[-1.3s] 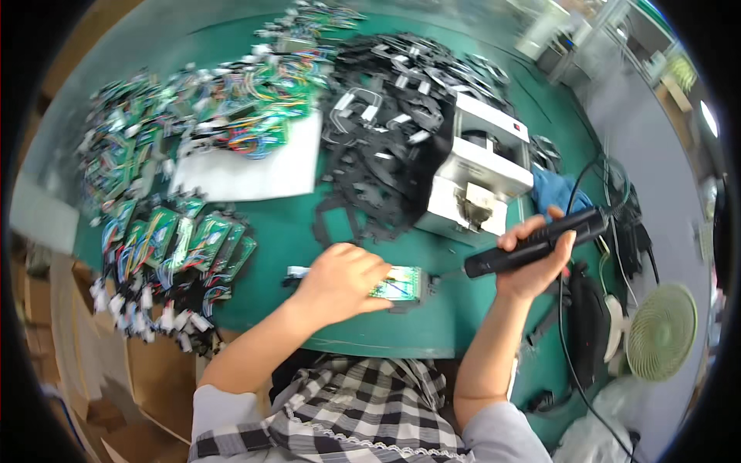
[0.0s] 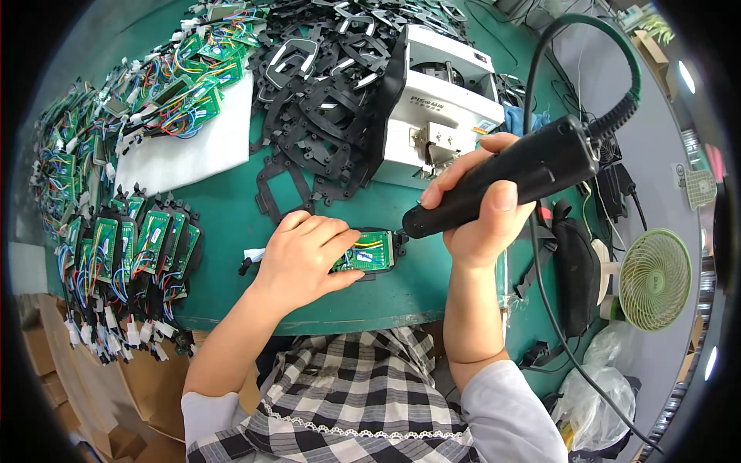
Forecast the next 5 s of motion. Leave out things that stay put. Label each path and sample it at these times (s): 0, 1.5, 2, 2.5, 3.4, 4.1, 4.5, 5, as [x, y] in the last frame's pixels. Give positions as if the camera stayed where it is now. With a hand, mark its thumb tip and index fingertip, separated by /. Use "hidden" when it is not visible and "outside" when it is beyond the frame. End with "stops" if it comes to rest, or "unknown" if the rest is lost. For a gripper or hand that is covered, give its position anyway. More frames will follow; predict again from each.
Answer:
black electric screwdriver: [504, 177] [563, 134] [510, 194] [518, 224] [499, 223] [571, 185] [546, 140] [433, 156]
green circuit board with wires: [362, 251] [363, 252] [367, 242] [373, 238] [367, 242] [378, 244] stops
black plastic frame: [373, 255] [372, 255] [376, 247] [388, 239] [376, 246] [387, 248] [387, 249] [382, 258]
left hand: [354, 275]/[355, 238] [345, 276]/[334, 231] [352, 273]/[336, 229] [375, 268]/[372, 254] [351, 272]/[334, 230] [357, 274]/[347, 235] [354, 270]/[348, 243] [355, 271]/[351, 244]
right hand: [503, 191]/[483, 134] [591, 121]/[560, 83] [537, 207]/[500, 138] [598, 252]/[536, 156] [518, 240]/[493, 170] [644, 203]/[591, 128] [571, 126]/[538, 85] [410, 175]/[407, 115]

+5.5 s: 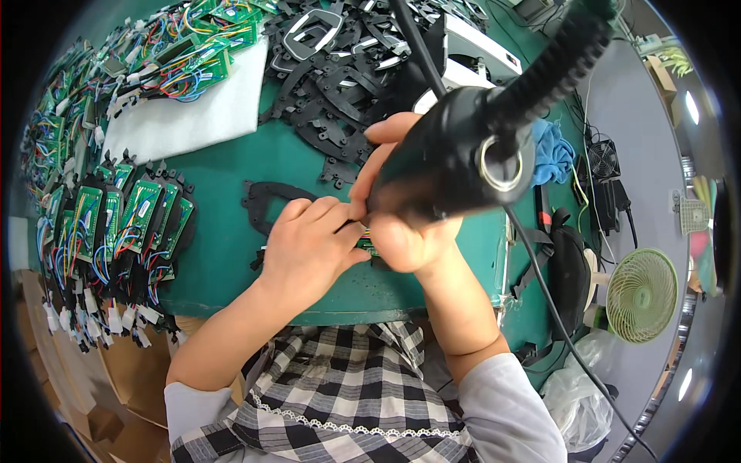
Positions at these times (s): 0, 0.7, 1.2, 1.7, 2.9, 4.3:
black electric screwdriver: [446, 162] [582, 152] [486, 210] [445, 250] [523, 185] [528, 190]
green circuit board with wires: [368, 240] [388, 239] [377, 234] hidden hidden [215, 225]
left hand: [360, 253]/[358, 229] [353, 241]/[354, 228] [352, 238]/[355, 231] [352, 237]/[356, 227] [264, 263]/[258, 213] [311, 229]/[340, 196]
right hand: [382, 217]/[394, 118] [606, 138]/[572, 96] [487, 247]/[457, 143] [387, 316]/[399, 169] [583, 175]/[541, 136] [559, 175]/[527, 151]

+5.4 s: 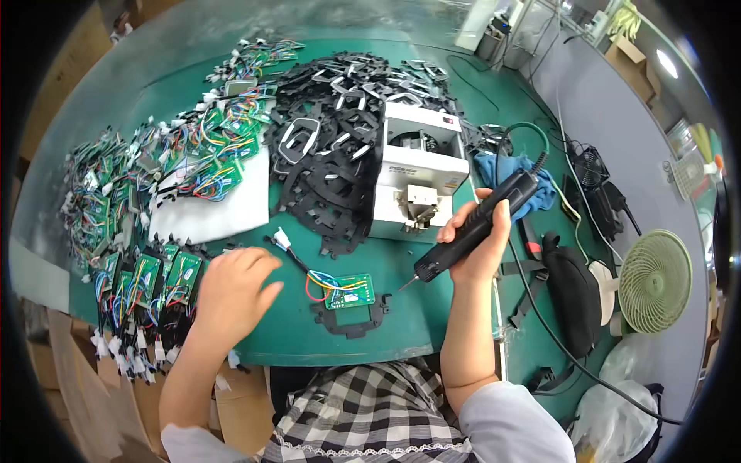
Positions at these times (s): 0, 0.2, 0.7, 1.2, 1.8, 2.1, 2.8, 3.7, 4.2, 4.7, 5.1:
black electric screwdriver: [477, 227] [476, 224] [483, 225] [487, 222] [480, 224] [496, 220] [487, 174] [463, 220] [427, 230] [427, 237] [425, 228]
green circuit board with wires: [239, 280] [239, 280] [244, 273] [117, 260] [121, 292] stops
black plastic frame: hidden [244, 266] [253, 269] [120, 247] [124, 287] [124, 287] [124, 287] hidden hidden hidden hidden
green circuit board with wires: [348, 291] [348, 291] [348, 291] [348, 291] [348, 291] [351, 287] [316, 278] [350, 305] stops
left hand: [273, 291]/[273, 270] [332, 308]/[331, 267] [261, 303]/[236, 285] [127, 290]/[109, 293] [316, 333]/[305, 300] [349, 308]/[346, 271] [320, 305]/[294, 275] [346, 328]/[335, 298] [354, 330]/[343, 300] stops
right hand: [506, 204]/[478, 191] [509, 199]/[478, 188] [523, 202]/[488, 185] [522, 198]/[492, 182] [519, 199]/[485, 184] [538, 204]/[505, 177] [487, 160]/[484, 132] [496, 214]/[459, 174] [422, 242]/[414, 194] [422, 256]/[409, 202] [419, 241]/[408, 193]

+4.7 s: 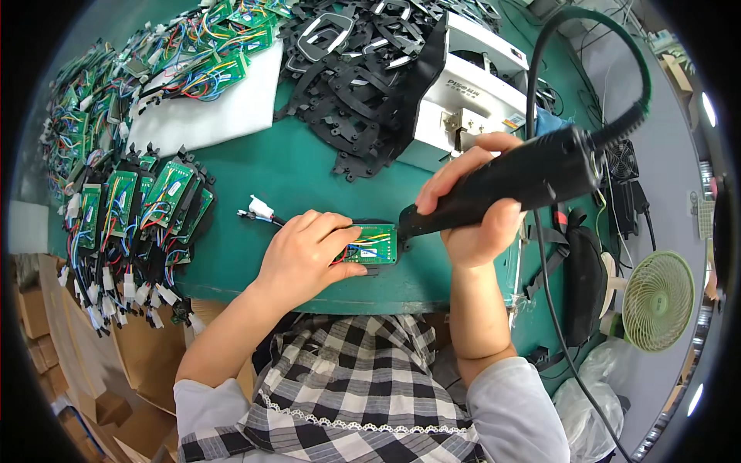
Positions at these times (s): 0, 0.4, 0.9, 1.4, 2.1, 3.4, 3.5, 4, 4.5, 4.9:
black electric screwdriver: [504, 183] [500, 171] [498, 175] [506, 178] [563, 160] [598, 157] [593, 149] [600, 157] [580, 132] [476, 141]
green circuit board with wires: [367, 244] [367, 245] [367, 246] [369, 244] [373, 233] [378, 234] [378, 234] [384, 241] stops
black plastic frame: [375, 248] [375, 249] [375, 249] [377, 248] [382, 238] [387, 239] [387, 239] [393, 246] stops
left hand: [357, 274]/[353, 234] [358, 273]/[354, 234] [357, 272]/[354, 234] [355, 275]/[353, 234] [363, 262]/[347, 215] [363, 260]/[346, 226] [361, 257]/[349, 226] [359, 262]/[358, 229] stops
right hand: [506, 208]/[477, 132] [505, 187]/[476, 121] [502, 210]/[469, 127] [516, 207]/[479, 123] [620, 171]/[560, 98] [656, 164]/[612, 100] [645, 148]/[602, 97] [660, 164]/[612, 99] [608, 119]/[574, 83] [485, 151]/[455, 91]

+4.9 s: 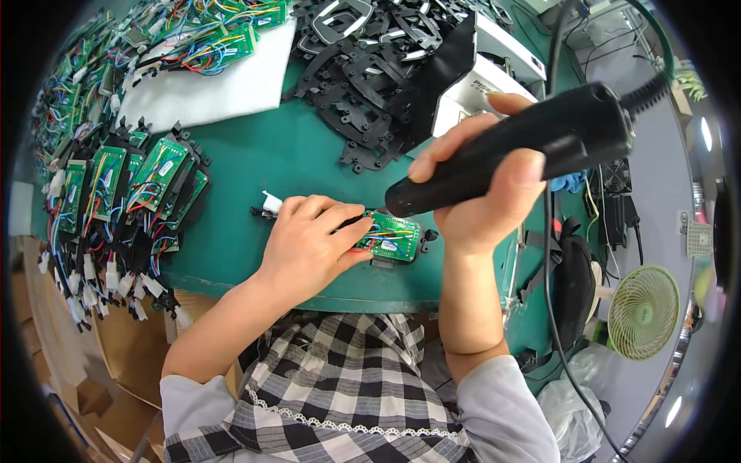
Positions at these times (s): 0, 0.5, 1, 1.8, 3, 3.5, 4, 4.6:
black electric screwdriver: [512, 148] [462, 133] [614, 161] [490, 194] [533, 205] [473, 204] [498, 212] [540, 183]
green circuit board with wires: [389, 236] [386, 239] [388, 237] [379, 237] [391, 237] [386, 242] [382, 235] [126, 184]
black plastic frame: [396, 241] [391, 250] [395, 243] [384, 251] [398, 242] [387, 252] [385, 242] [135, 175]
left hand: [359, 258]/[367, 224] [361, 256]/[365, 225] [361, 247]/[360, 223] [350, 234]/[358, 227] [376, 273]/[394, 209] [372, 260]/[380, 208] [369, 263]/[373, 216] [162, 192]/[126, 162]
right hand: [533, 162]/[487, 93] [410, 201]/[398, 105] [660, 167]/[619, 108] [506, 237]/[455, 128] [612, 219]/[563, 143] [502, 240]/[455, 135] [594, 233]/[525, 140] [610, 187]/[567, 135]

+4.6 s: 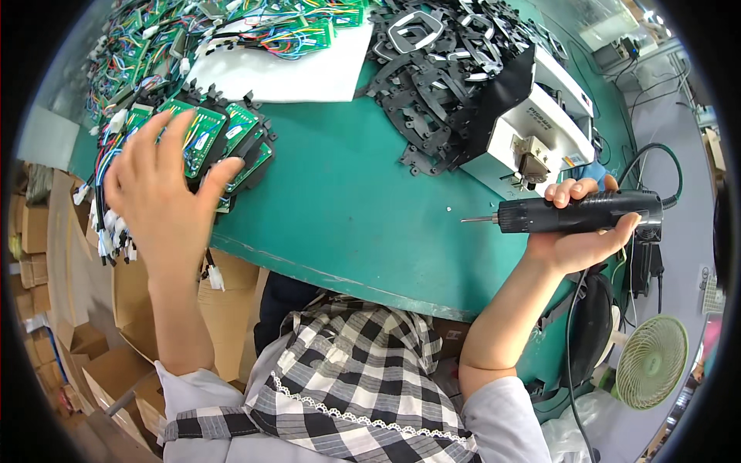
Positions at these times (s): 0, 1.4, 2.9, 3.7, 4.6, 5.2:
black electric screwdriver: [579, 214] [596, 244] [589, 230] [580, 219] [581, 220] [657, 202]
green circuit board with wires: hidden [296, 36] [333, 45] hidden [423, 224] [421, 227]
left hand: [225, 156]/[194, 118] [271, 57]/outside [314, 56]/[321, 20] outside [408, 254]/[408, 208] [395, 245]/[398, 215]
right hand: [640, 225]/[608, 172] [645, 269]/[632, 204] [638, 249]/[616, 189] [627, 231]/[606, 181] [628, 234]/[604, 182] [675, 206]/[657, 157]

